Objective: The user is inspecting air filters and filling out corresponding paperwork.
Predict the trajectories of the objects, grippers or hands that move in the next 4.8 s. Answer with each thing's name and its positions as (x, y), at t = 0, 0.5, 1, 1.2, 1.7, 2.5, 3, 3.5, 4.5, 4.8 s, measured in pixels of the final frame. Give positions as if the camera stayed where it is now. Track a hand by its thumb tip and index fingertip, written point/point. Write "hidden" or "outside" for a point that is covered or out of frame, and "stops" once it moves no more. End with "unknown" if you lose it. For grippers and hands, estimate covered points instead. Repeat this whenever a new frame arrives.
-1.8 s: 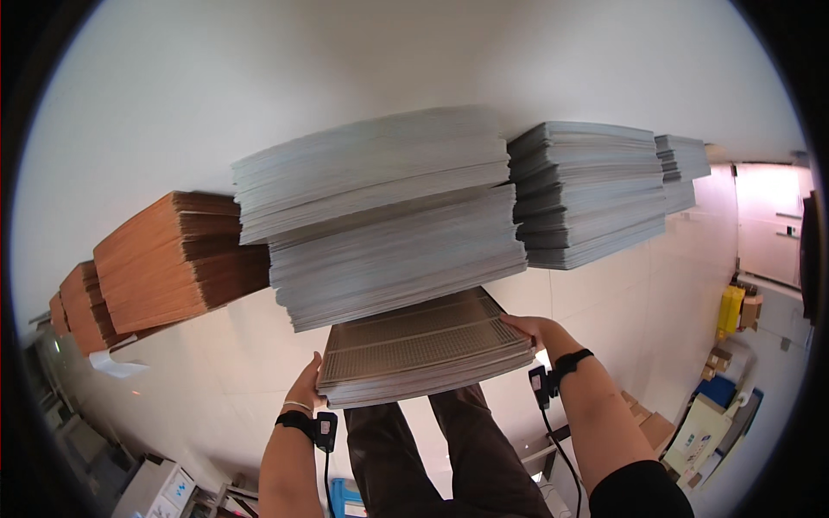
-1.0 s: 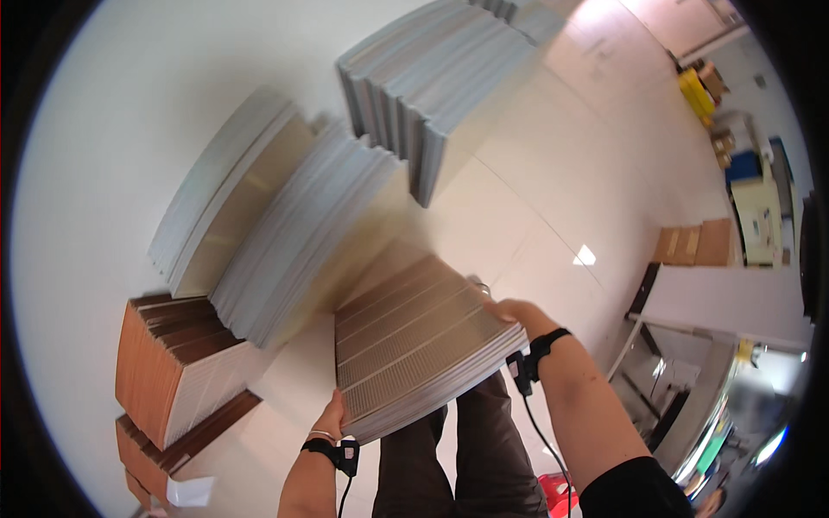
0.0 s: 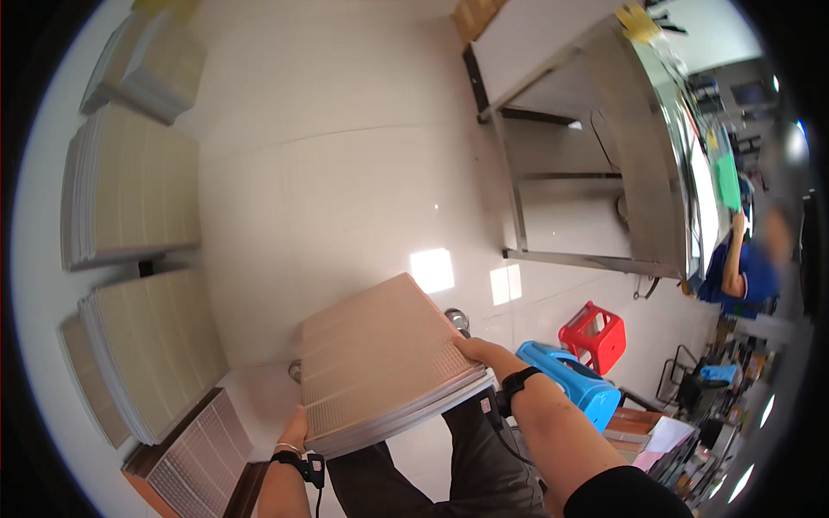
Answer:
stack of copper grid panels: (389, 363) (484, 345) (472, 348) (495, 340) (520, 331) (457, 340) (483, 332) (540, 315) (557, 294) (554, 294)
left hand: (299, 402)/(316, 410) (418, 424)/(432, 430) (420, 424)/(439, 430) (421, 423)/(441, 427) (493, 260)/(474, 253) (497, 292)/(474, 268) (470, 272)/(441, 260) (474, 294)/(449, 312) (529, 310)/(503, 289) (493, 321)/(482, 325)
right hand: (449, 335)/(461, 349) (511, 296)/(511, 298) (538, 360)/(532, 347) (483, 379)/(520, 360) (465, 372)/(502, 353) (406, 414)/(386, 417) (470, 413)/(442, 422) (572, 337)/(560, 354) (594, 323)/(594, 320) (600, 318)/(601, 310)

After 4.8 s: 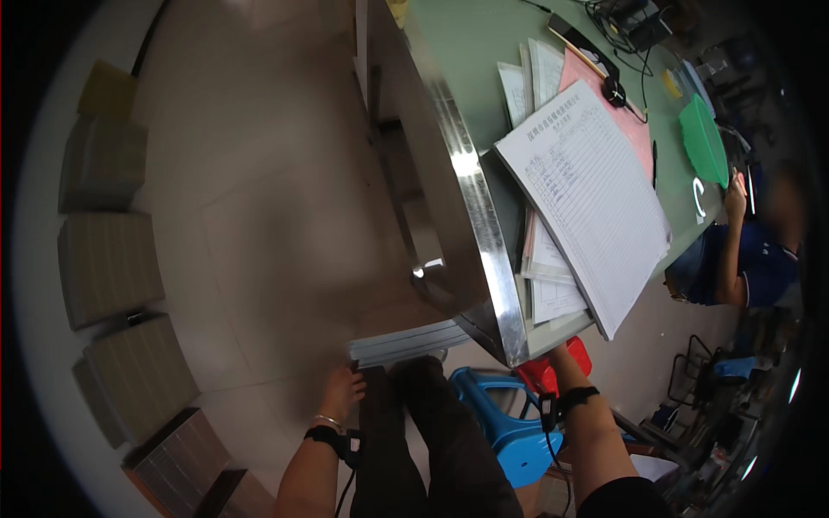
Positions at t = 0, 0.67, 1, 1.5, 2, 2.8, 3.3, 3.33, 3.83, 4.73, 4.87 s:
stack of copper grid panels: (408, 342) (424, 327) (423, 327) (429, 327) (435, 306) (433, 312) (428, 294) (428, 294) (421, 289) (423, 311) (424, 308)
blue plastic stool: (508, 427) (508, 427) (508, 427) (488, 446) (473, 469) (456, 468) (463, 460) stops
left hand: (346, 368)/(350, 367) (351, 468)/(355, 464) (425, 469)/(427, 463) (506, 421)/(502, 429) (476, 437)/(470, 449) (478, 465)/(462, 470) (565, 409)/(561, 401) (565, 403)/(561, 396) (547, 356)/(543, 350) (523, 421)/(516, 416) (520, 443)/(513, 438)
right hand: (519, 352)/(527, 339) (499, 378)/(495, 368) (498, 337)/(492, 323) (496, 317)/(485, 305) (499, 296)/(486, 285) (490, 315)/(479, 305) (484, 302)/(470, 296) (484, 302)/(471, 296) (479, 308)/(474, 302) (500, 354)/(496, 361) (539, 367)/(555, 386)

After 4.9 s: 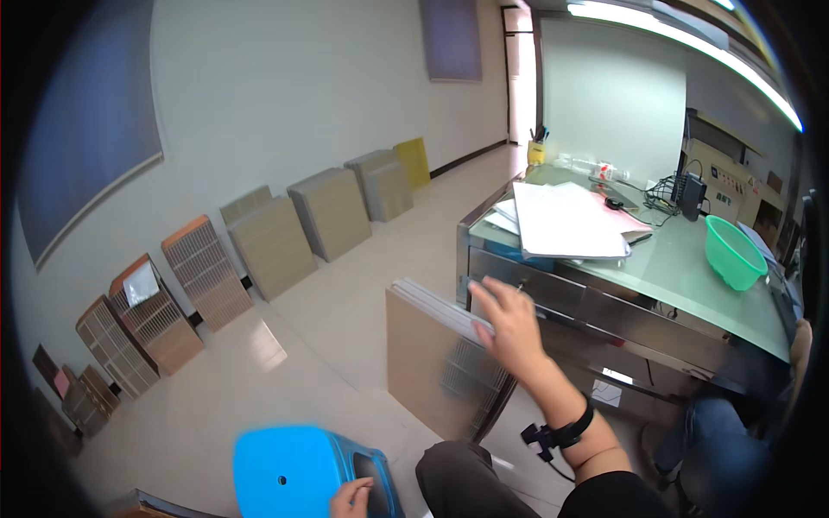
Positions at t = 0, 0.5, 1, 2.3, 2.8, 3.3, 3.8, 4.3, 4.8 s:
white printed report pad: (567, 221) (567, 205) (570, 240) (570, 240) (570, 240) (570, 240) (570, 240) hidden hidden
bundle of sleeved pink and white forms: (505, 218) (505, 218) (518, 213) (579, 159) (470, 138) (297, 506) (300, 495) (304, 489) (315, 479)
left hand: (367, 491)/(371, 481) (335, 502)/(344, 496) (320, 453)/(317, 439) (319, 463)/(313, 448) (315, 465)/(308, 451) outside/(267, 515) outside/(266, 511) (255, 503)/(230, 489) (291, 502)/(273, 482)
right hand: (484, 324)/(481, 285) (580, 221)/(587, 223) (517, 243)/(518, 231) (599, 163)/(591, 154) (520, 177)/(511, 159) outside (330, 494)/(312, 462) (367, 419)/(364, 420) (372, 421)/(369, 425)

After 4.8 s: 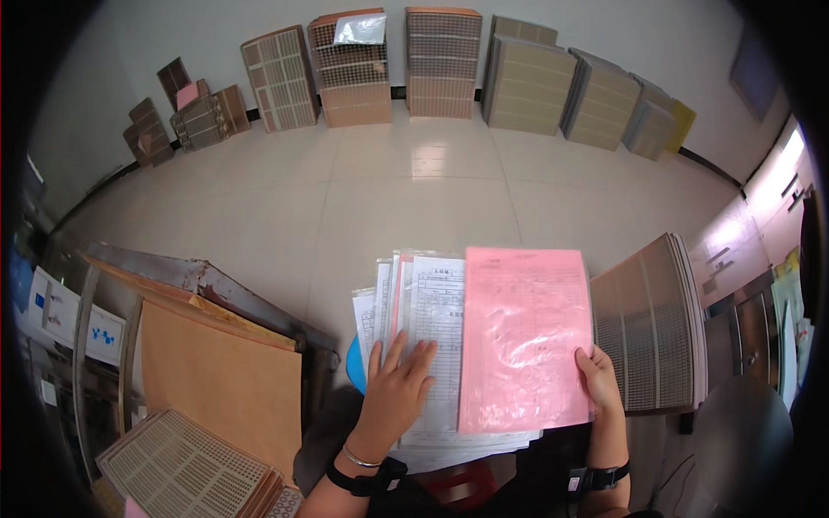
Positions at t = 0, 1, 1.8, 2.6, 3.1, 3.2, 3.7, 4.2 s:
bundle of sleeved pink and white forms: (460, 356) (474, 355) (469, 356) (484, 358) (481, 358) (479, 358) (476, 359) (475, 369)
white form in plastic sleeve: hidden hidden hidden (459, 357) (446, 356) (445, 356) (442, 356) (420, 360)
left hand: (428, 378)/(431, 344) (419, 380)/(419, 348) (448, 395)/(455, 363) (436, 391)/(442, 362) (432, 392)/(433, 365) (431, 391)/(433, 364) (426, 378)/(419, 348) (409, 358)/(417, 349)
right hand: (580, 349)/(570, 348) (596, 355)/(587, 360) (575, 363)/(568, 360) (606, 365)/(601, 358) (588, 372)/(583, 362) (586, 371)/(580, 361) (579, 372)/(573, 361) (556, 378)/(549, 366)

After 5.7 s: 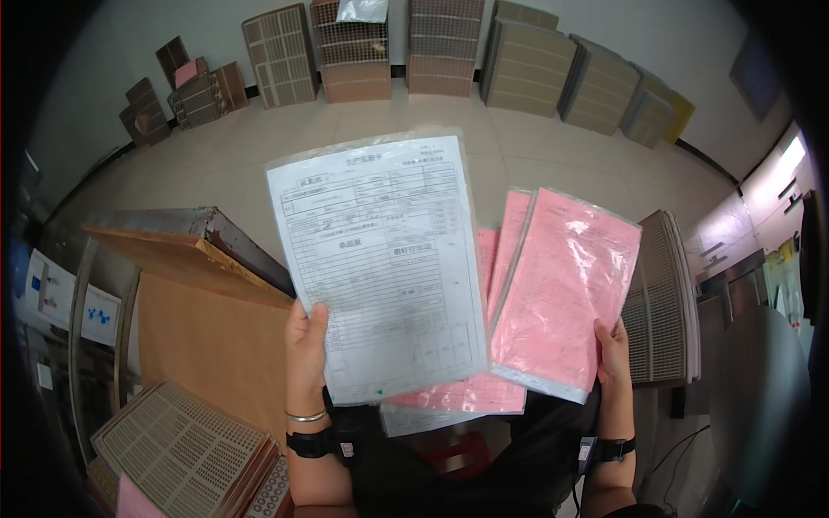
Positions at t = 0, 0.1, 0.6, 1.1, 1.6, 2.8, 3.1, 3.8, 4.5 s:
blue plastic stool: (356, 318) (356, 318) (356, 318) (356, 318) (356, 318) (356, 318) (356, 318) (356, 318) (468, 324)
bundle of sleeved pink and white forms: (538, 311) (534, 306) (491, 316) (512, 337) (729, 248) (782, 290) stops
white form in plastic sleeve: (378, 268) (383, 265) (410, 314) (430, 325) (401, 272) (539, 300) (634, 321) (771, 384) (779, 389)
left hand: (322, 303)/(329, 283) (323, 301)/(331, 282) (356, 319)/(365, 314) (379, 326)/(386, 317) (351, 314)/(355, 299) (521, 351)/(518, 329) (601, 378)/(606, 354) (453, 343)/(459, 334) (437, 343)/(440, 327)
right hand: (599, 321)/(600, 305) (587, 321)/(588, 304) (499, 345)/(533, 310) (503, 379)/(504, 355) (746, 312)/(748, 295) (797, 333)/(790, 345) (723, 396)/(724, 346) unknown

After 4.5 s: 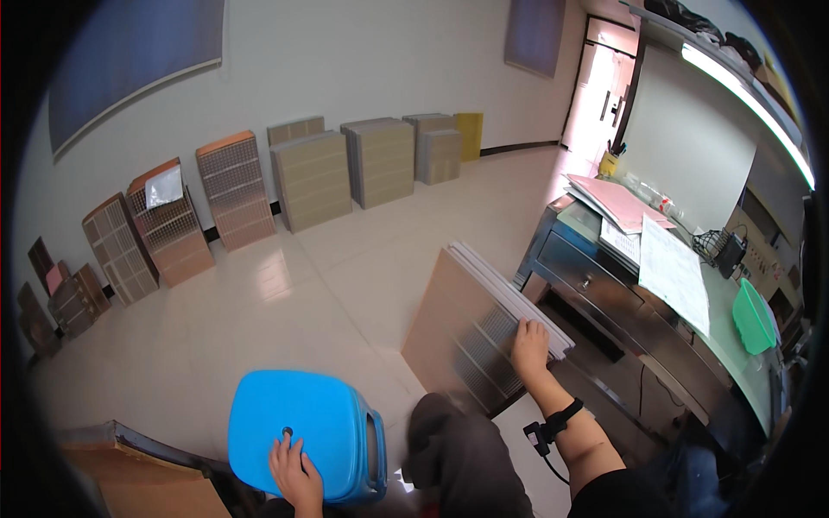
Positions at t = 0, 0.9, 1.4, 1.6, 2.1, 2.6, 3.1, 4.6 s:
blue plastic stool: (304, 436) (258, 415) (269, 445) (269, 445) (269, 445) (269, 445) hidden hidden
copper grid panel: hidden (436, 335) (397, 243) (419, 223) (384, 313) (325, 417) (326, 414) (325, 438)
left hand: (303, 458)/(299, 446) (310, 456)/(304, 442) (429, 404)/(467, 403) (412, 376)/(445, 359) (361, 451)/(361, 430) (293, 483)/(303, 476) (397, 500)/(406, 497) outside/(268, 497)
right hand: (521, 337)/(524, 319) (457, 305)/(476, 305) (475, 172)/(488, 189) (553, 145)/(557, 166) (593, 270)/(572, 271) (465, 383)/(452, 390) (453, 411)/(447, 420) (481, 367)/(470, 369)

